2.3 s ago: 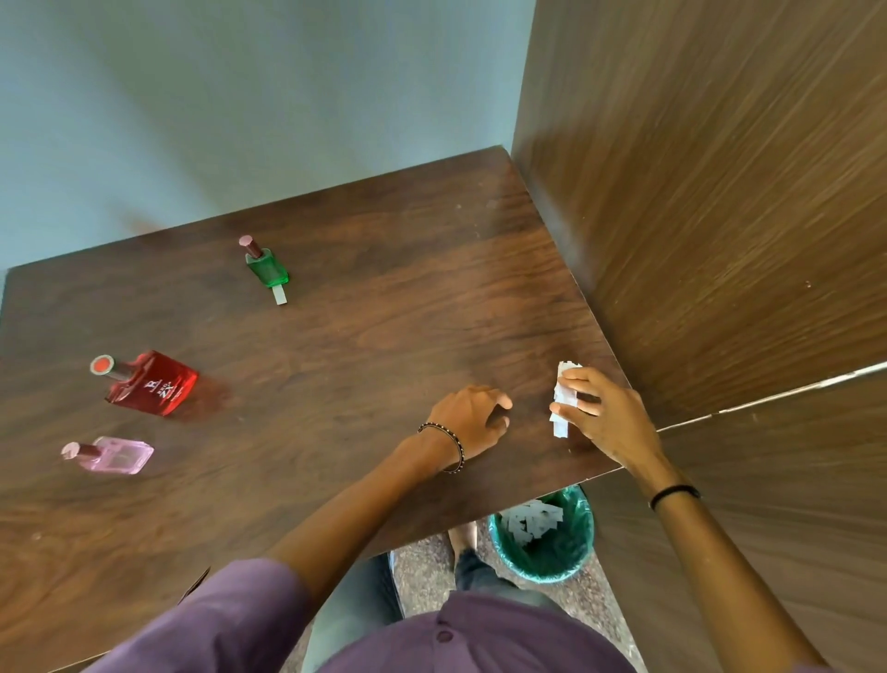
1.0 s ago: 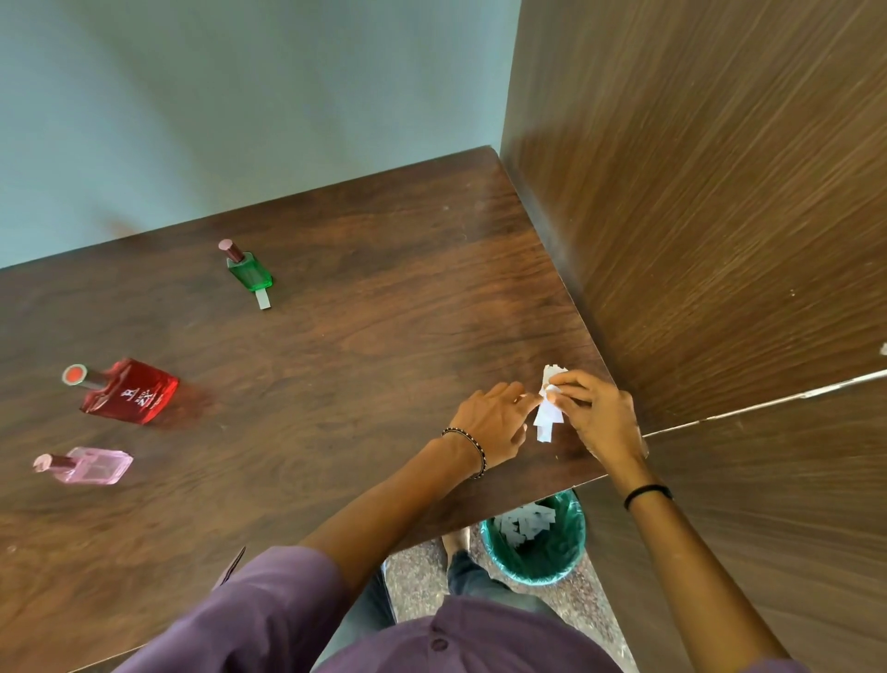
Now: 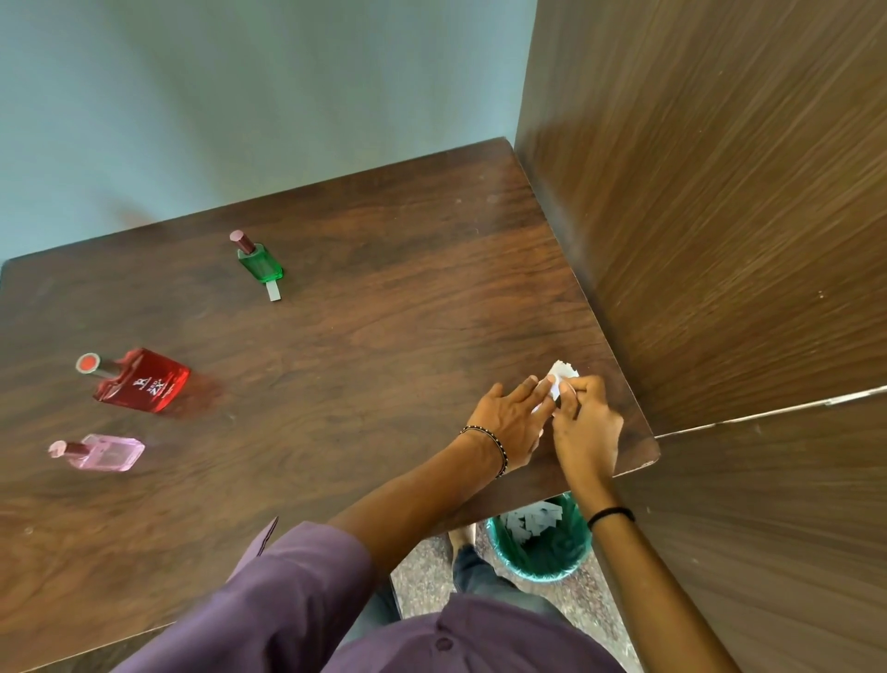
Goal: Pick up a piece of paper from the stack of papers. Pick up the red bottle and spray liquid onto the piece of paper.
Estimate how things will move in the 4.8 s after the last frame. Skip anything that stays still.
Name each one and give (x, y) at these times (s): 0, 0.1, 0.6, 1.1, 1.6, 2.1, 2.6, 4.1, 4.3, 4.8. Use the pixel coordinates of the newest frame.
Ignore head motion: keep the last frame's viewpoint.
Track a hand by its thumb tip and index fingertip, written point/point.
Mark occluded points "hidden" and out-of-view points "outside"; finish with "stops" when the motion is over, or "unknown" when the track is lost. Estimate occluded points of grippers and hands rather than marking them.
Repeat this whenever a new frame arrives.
red perfume bottle: (144, 382) (144, 382) (144, 382) (144, 382) (144, 382) (144, 382) (173, 380) (354, 400) (351, 389) (366, 377)
silver cap with red top: (97, 365) (97, 365) (97, 365) (97, 365) (97, 365) (97, 365) (111, 347) (296, 375) (291, 361) (308, 344)
white paper strip: hidden hidden (585, 387) (494, 383) (313, 401) (225, 425) (224, 438) hidden hidden hidden
left hand: (540, 425)/(552, 383) (541, 426)/(553, 382) (543, 425)/(554, 382) (482, 368)/(502, 394) (308, 387)/(314, 391) (221, 419)/(224, 417) (221, 441)/(206, 432) (309, 348)/(338, 367) (308, 336)/(337, 356) (327, 319)/(349, 348)
right hand: (568, 383)/(569, 388) (571, 383)/(571, 388) (597, 390)/(596, 395) (506, 389)/(505, 384) (343, 408)/(334, 404) (171, 402)/(168, 346) (146, 399)/(165, 372) (320, 416)/(349, 387) (323, 403)/(353, 374) (329, 394)/(353, 367)

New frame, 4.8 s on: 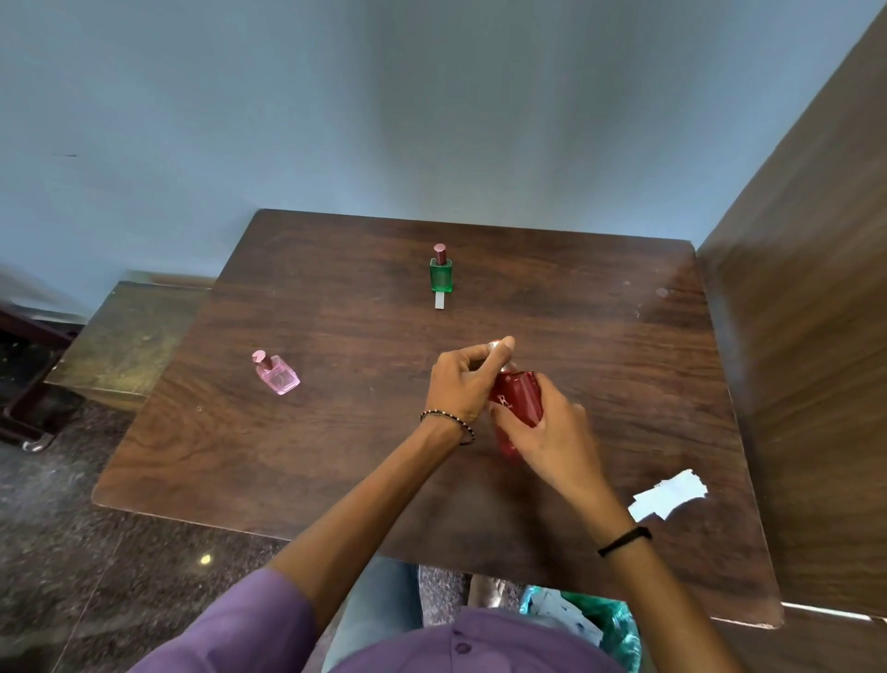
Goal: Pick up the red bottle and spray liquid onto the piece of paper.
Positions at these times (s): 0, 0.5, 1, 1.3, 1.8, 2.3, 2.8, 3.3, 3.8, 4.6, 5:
red perfume bottle: (517, 402) (533, 430) (552, 391) (537, 396) (529, 398) (539, 399) (539, 401) (541, 405) (552, 398) (553, 399) (571, 390)
silver cap with red top: (499, 354) (494, 353) (505, 352) (509, 348) (504, 348) (502, 347) (503, 348) (506, 353) (512, 350) (523, 349) (526, 339)
white paper strip: hidden (499, 372) (521, 369) (519, 369) (516, 369) (521, 368) (524, 371) (524, 374) (536, 368) (539, 370) (549, 360)
left hand: (511, 340)/(515, 371) (497, 332)/(502, 355) (511, 329)/(519, 352) (512, 328)/(522, 354) (506, 329)/(517, 354) (503, 327)/(521, 351) (503, 330)/(523, 353) (507, 332)/(524, 356) (510, 330)/(529, 353) (523, 329)/(541, 352) (522, 320)/(544, 344)
right hand: (487, 403)/(508, 389) (516, 421)/(499, 392) (532, 405)/(536, 337) (518, 404)/(528, 337) (511, 412)/(527, 345) (515, 409)/(537, 343) (514, 412)/(535, 352) (513, 415)/(533, 351) (521, 408)/(550, 348) (521, 413)/(545, 349) (534, 395)/(568, 341)

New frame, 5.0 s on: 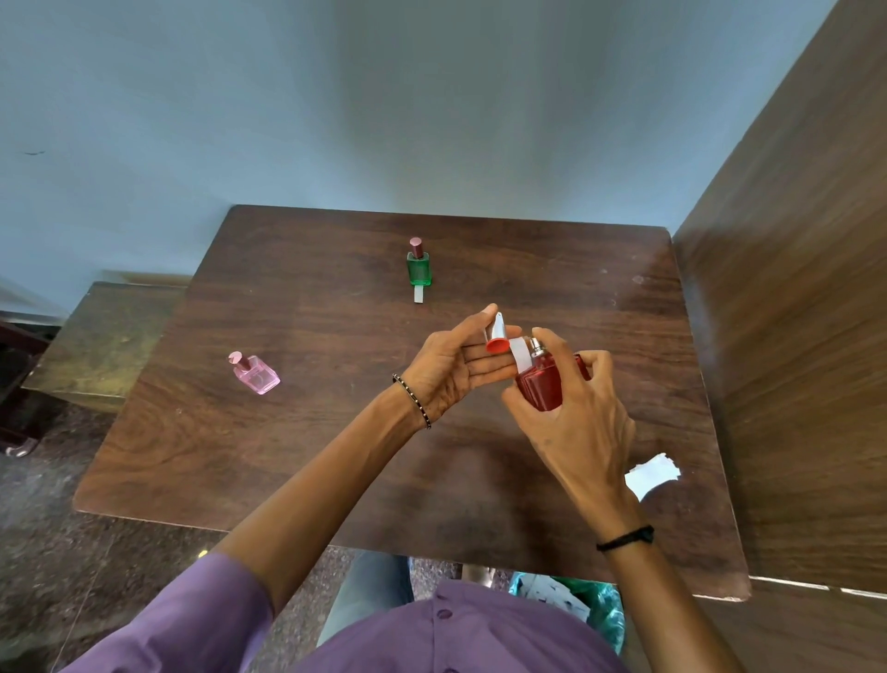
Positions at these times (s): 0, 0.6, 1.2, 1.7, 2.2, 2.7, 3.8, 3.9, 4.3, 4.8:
red perfume bottle: (543, 383) (531, 387) (568, 406) (590, 409) (523, 423) (521, 416) (487, 395) (485, 391) (479, 358) (483, 295)
silver cap with red top: (496, 334) (501, 335) (497, 338) (500, 343) (510, 332) (513, 346) (480, 328) (477, 324) (471, 299) (488, 254)
white paper strip: (521, 354) (520, 354) (525, 351) (522, 355) (535, 346) (529, 352) (501, 341) (497, 338) (461, 313) (459, 319)
left hand: (494, 314)/(517, 338) (501, 315)/(524, 337) (497, 318)/(521, 337) (503, 321)/(519, 337) (508, 309)/(531, 331) (507, 332)/(519, 356) (484, 323)/(495, 354) (481, 318)/(492, 349) (455, 304)/(463, 312) (454, 323)/(444, 307)
right hand: (507, 388)/(539, 335) (493, 395)/(527, 339) (525, 387)/(580, 363) (581, 385)/(552, 373) (508, 382)/(505, 384) (507, 377)/(508, 377) (478, 361)/(499, 360) (474, 360)/(497, 357) (466, 344)/(480, 329) (472, 292)/(487, 281)

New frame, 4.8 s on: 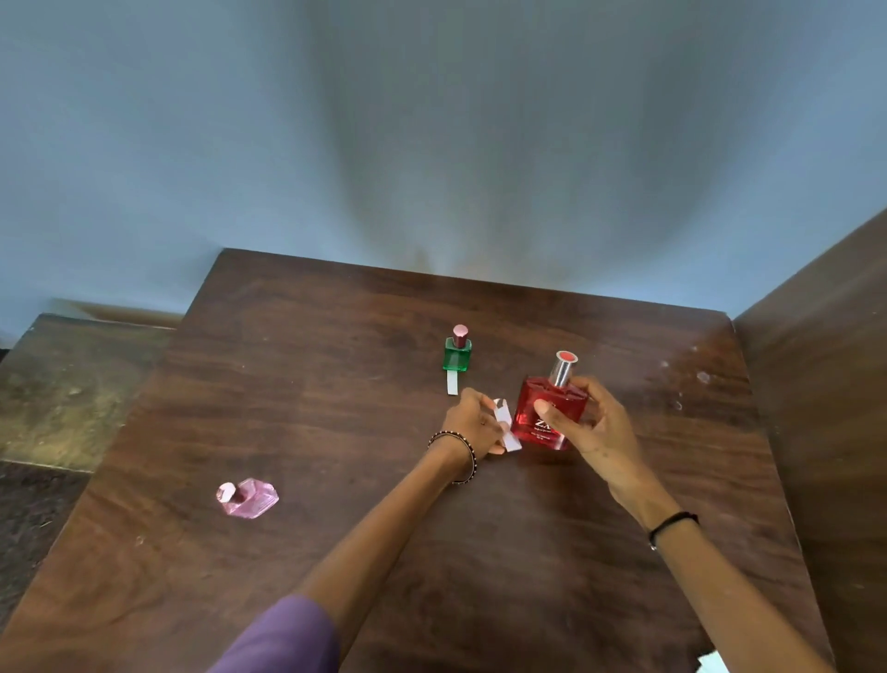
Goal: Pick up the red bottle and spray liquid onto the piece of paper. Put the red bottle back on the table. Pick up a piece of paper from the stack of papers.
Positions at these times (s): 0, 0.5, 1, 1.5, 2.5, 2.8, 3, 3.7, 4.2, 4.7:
red perfume bottle: (549, 412) (521, 364) stops
silver cap with red top: (563, 368) (546, 334) stops
white paper strip: (507, 426) (512, 408) (515, 405) stops
left hand: (499, 428)/(491, 411) (506, 406)/(492, 391) (511, 398)/(494, 382) (519, 388)/(498, 377) (599, 563)/(605, 562) (659, 623)/(667, 619) (674, 638)/(682, 631) (671, 632)/(678, 626) (731, 664)/(717, 668) outside/(721, 668)
right hand: (538, 410)/(551, 391) (518, 363)/(531, 335) (520, 365)/(532, 330) (522, 366)/(533, 334) (634, 599)/(640, 576) outside/(732, 638) outside/(732, 635) outside/(734, 635) (718, 672)/(735, 636) outside/(739, 634)

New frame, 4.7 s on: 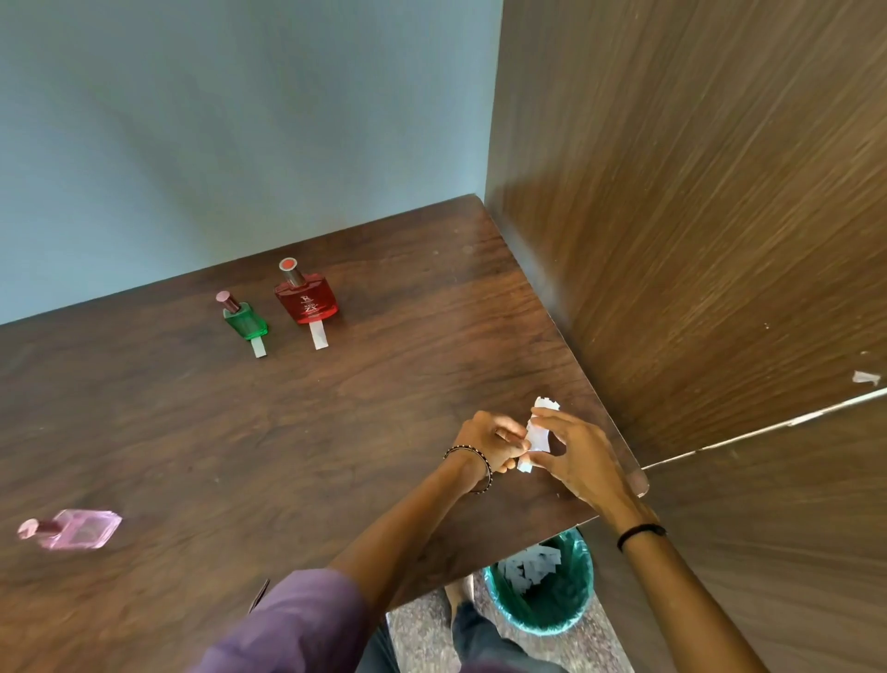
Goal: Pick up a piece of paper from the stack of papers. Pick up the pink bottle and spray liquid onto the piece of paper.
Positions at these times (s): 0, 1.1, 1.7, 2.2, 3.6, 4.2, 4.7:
white paper strip: hidden hidden hidden (547, 421) (404, 428) (232, 468) (214, 513)
left hand: (523, 449)/(524, 443) (517, 438)/(522, 440) (521, 439)/(523, 430) (513, 467)/(524, 444) (405, 415)/(416, 432) (232, 459)/(243, 456) (198, 508)/(186, 496)
right hand: (527, 458)/(533, 415) (533, 443)/(535, 421) (538, 422)/(534, 416) (547, 421)/(545, 428) (422, 448)/(416, 440) (235, 463)/(227, 461) (72, 559)/(62, 523)

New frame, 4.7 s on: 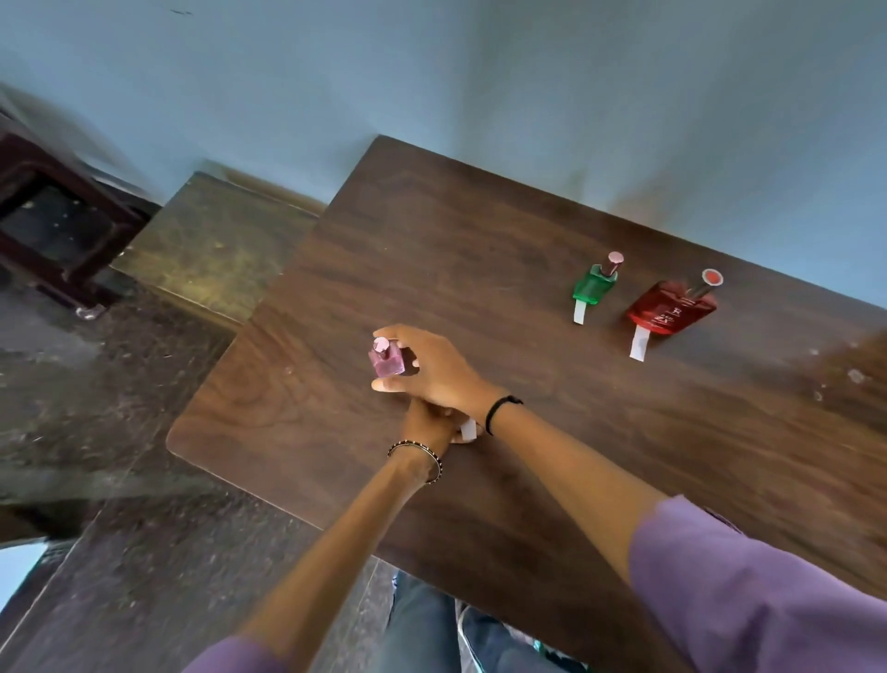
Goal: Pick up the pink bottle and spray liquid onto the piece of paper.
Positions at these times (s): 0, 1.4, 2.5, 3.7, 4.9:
pink perfume bottle: (388, 361) (742, 567) (709, 509) (747, 523) (772, 349)
pink metallic cap: (381, 346) (687, 440) (726, 457) (768, 481) (819, 324)
white paper strip: (468, 429) (663, 464) (702, 475) hidden (724, 381)
left hand: (460, 414)/(457, 396) (688, 427)/(676, 438) (727, 436)/(710, 451) (755, 460)/(747, 478) (720, 377)/(720, 371)
right hand: (378, 385)/(379, 348) (729, 548)/(690, 497) (701, 504)/(719, 457) (766, 508)/(763, 492) (771, 345)/(777, 338)

